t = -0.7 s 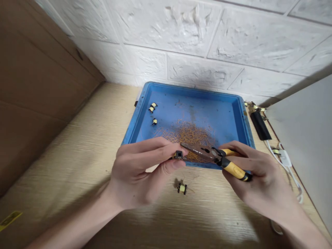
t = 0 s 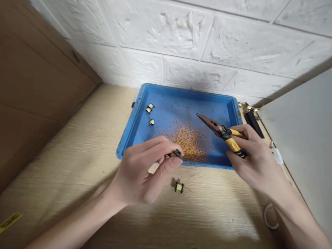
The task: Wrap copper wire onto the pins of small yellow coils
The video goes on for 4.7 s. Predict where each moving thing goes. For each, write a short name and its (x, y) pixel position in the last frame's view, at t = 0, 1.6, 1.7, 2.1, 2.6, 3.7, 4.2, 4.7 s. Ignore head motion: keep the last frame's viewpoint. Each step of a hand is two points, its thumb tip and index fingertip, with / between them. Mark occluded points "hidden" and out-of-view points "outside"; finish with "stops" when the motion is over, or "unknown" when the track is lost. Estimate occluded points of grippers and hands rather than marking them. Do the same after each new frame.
yellow-handled needle-nose pliers: (224, 132) (218, 162) (219, 157) (220, 154) (241, 124) (226, 129) (224, 131) (224, 131)
small yellow coil with black pins: (175, 154) (182, 169) (183, 168) (180, 163) (197, 192) (170, 137) (174, 166) (176, 166)
left hand: (178, 155)/(182, 157) (181, 173)/(176, 187) (182, 169)/(183, 178) (178, 161)/(187, 166) (178, 173)/(193, 178) (171, 141)/(179, 120) (186, 164)/(187, 165) (185, 170)/(199, 153)
right hand: (230, 148)/(227, 155) (230, 170)/(223, 179) (229, 167)/(229, 179) (229, 163)/(231, 177) (244, 146)/(234, 145) (231, 139)/(227, 139) (227, 139)/(228, 138) (227, 140)/(228, 138)

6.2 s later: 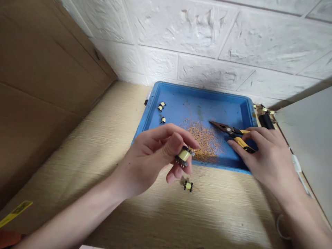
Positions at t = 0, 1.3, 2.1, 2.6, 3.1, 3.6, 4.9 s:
small yellow coil with black pins: (184, 156) (197, 160) (164, 110) stops
left hand: (192, 136)/(196, 150) (209, 168)/(221, 157) (165, 111)/(167, 111) (162, 103)/(158, 116) (148, 103)/(154, 118) (155, 106)/(146, 129) (164, 119)/(143, 146)
right hand: (231, 142)/(241, 143) (231, 141)/(241, 142) (229, 136)/(236, 140) (228, 135)/(234, 139) (230, 137)/(235, 140) (230, 136)/(236, 139) (227, 137)/(240, 141)

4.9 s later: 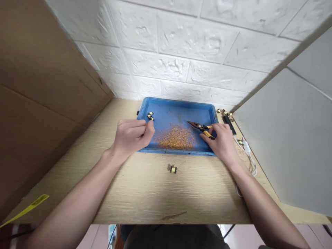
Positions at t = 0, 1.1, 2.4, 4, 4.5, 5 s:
small yellow coil with black pins: (240, 142) (240, 142) (240, 138) (175, 131) stops
right hand: (202, 134)/(210, 136) (247, 121)/(244, 125) (245, 140)/(236, 138) (211, 150)/(224, 181) unknown

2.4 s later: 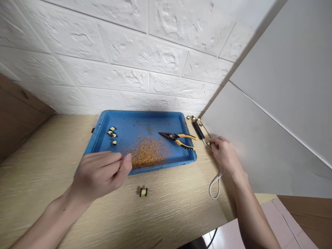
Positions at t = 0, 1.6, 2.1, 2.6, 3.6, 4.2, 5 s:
small yellow coil with black pins: (209, 143) (140, 151) (138, 151) (139, 151) (150, 164) (147, 164) (147, 166)
right hand: (213, 144)/(206, 143) (164, 177)/(183, 209) unknown

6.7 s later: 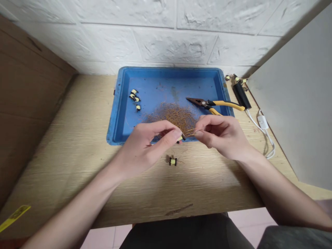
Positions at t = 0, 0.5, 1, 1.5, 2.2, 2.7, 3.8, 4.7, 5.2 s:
small yellow coil with black pins: (181, 137) (181, 136) (180, 137) (185, 142) (186, 140) (181, 141) (177, 142) (178, 144) (182, 146)
left hand: (180, 133)/(180, 143) (181, 131)/(182, 141) (179, 132)/(180, 142) (185, 140)/(185, 147) (183, 138)/(184, 143) (179, 138)/(182, 142) (177, 138)/(180, 145) (177, 140)/(181, 145) (182, 142)/(182, 147)
right hand: (191, 138)/(197, 137) (192, 137)/(196, 136) (196, 139)/(192, 131) (187, 144)/(189, 144) (187, 142)/(189, 144) (187, 142)/(190, 146) (196, 136)/(198, 145) (192, 143)/(192, 145) (184, 151)/(189, 151)

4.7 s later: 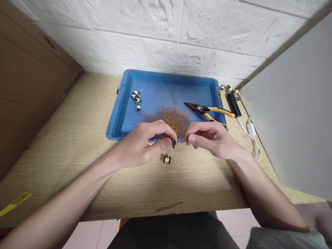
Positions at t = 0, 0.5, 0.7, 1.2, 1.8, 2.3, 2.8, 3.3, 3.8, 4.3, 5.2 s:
small yellow coil with black pins: (173, 143) (177, 145) (177, 145) (179, 145) (182, 141) (183, 148) (182, 152) stops
left hand: (172, 140)/(175, 144) (176, 142)/(176, 146) (176, 141)/(176, 146) (178, 143)/(177, 147) (181, 140)/(183, 142) (179, 148)/(182, 147) (177, 150)/(182, 153) (175, 154)/(180, 154) stops
right hand: (186, 141)/(186, 144) (178, 149)/(182, 149) (179, 149)/(182, 148) (180, 147)/(182, 149) (185, 149)/(187, 146) (185, 155)/(189, 152) (185, 159)/(189, 157) (184, 157)/(186, 159) (184, 165)/(184, 163) (184, 163)/(185, 161) (184, 151)/(186, 153)

